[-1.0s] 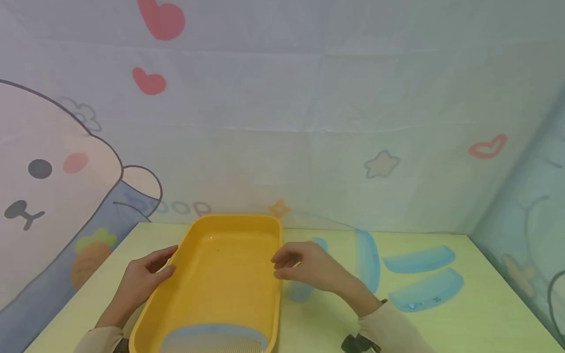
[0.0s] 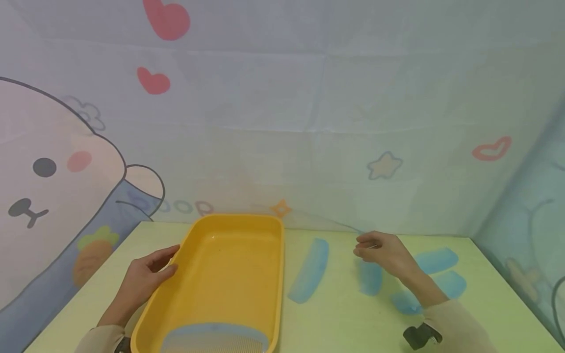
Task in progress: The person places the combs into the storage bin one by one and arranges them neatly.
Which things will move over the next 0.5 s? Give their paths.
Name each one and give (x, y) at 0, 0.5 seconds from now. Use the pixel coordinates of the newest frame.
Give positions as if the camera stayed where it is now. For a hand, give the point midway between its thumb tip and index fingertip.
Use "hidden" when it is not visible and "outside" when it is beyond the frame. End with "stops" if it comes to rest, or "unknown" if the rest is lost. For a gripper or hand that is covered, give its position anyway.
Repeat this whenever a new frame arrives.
right hand: (349, 242) (363, 246)

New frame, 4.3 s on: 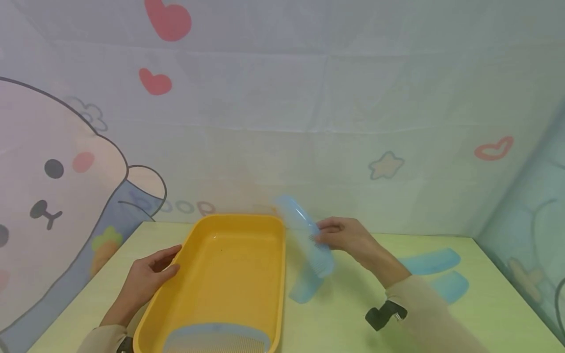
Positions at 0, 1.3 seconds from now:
medium translucent blue comb: (304, 235) (239, 256)
right hand: (311, 231) (251, 246)

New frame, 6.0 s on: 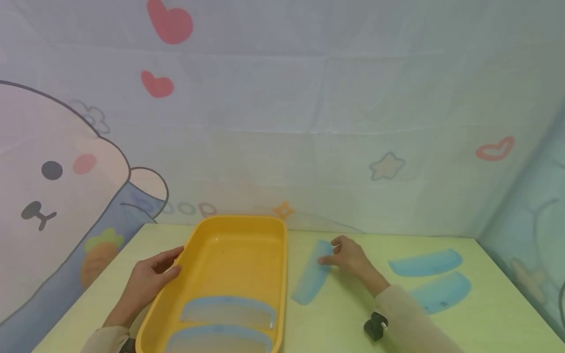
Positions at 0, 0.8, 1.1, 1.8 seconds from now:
slim translucent blue comb: (314, 272) (325, 276) (325, 276) (325, 272)

